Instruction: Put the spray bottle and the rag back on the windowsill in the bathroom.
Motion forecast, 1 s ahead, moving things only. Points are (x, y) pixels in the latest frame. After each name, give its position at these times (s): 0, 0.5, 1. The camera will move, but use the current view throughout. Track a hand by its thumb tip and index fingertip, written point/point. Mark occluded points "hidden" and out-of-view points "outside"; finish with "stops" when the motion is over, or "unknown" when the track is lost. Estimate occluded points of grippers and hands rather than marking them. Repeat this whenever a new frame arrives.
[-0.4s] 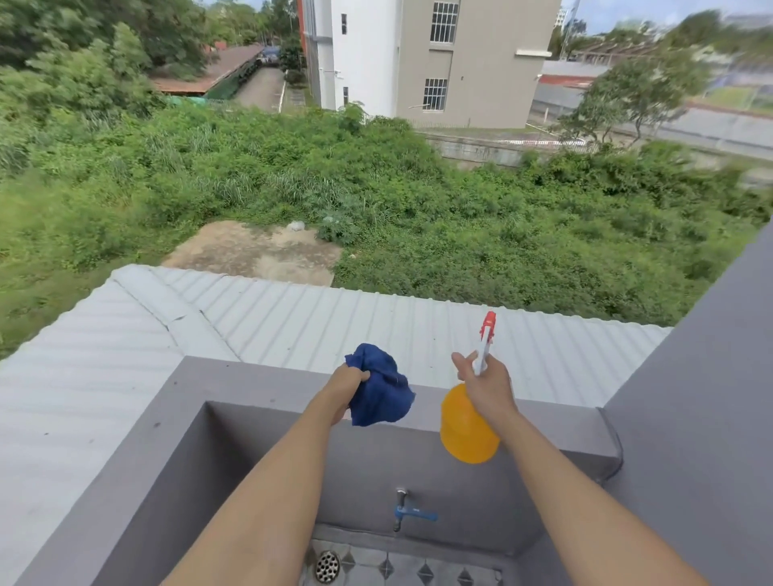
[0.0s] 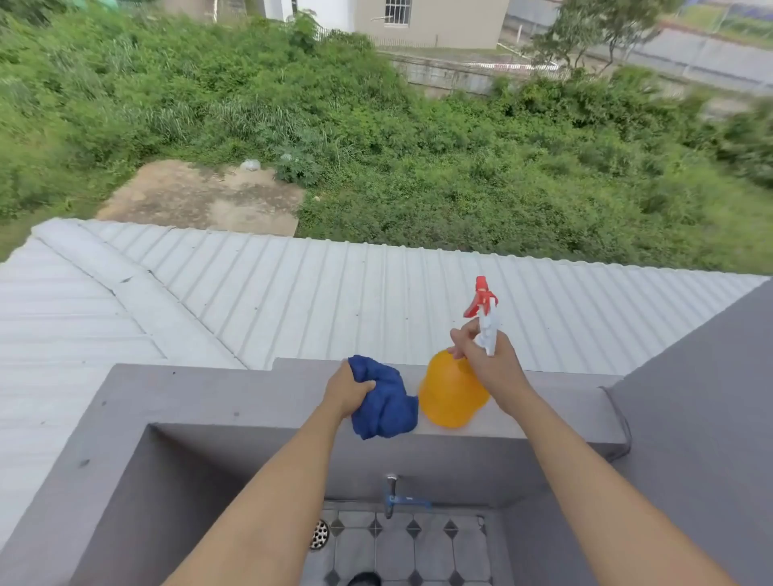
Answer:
blue rag: (383, 399) (375, 404) (373, 412)
left hand: (371, 387)/(373, 381) (391, 421)/(385, 380) (389, 418)/(379, 373)
right hand: (455, 331)/(460, 346) (458, 346)/(456, 362) (444, 387)/(468, 363)

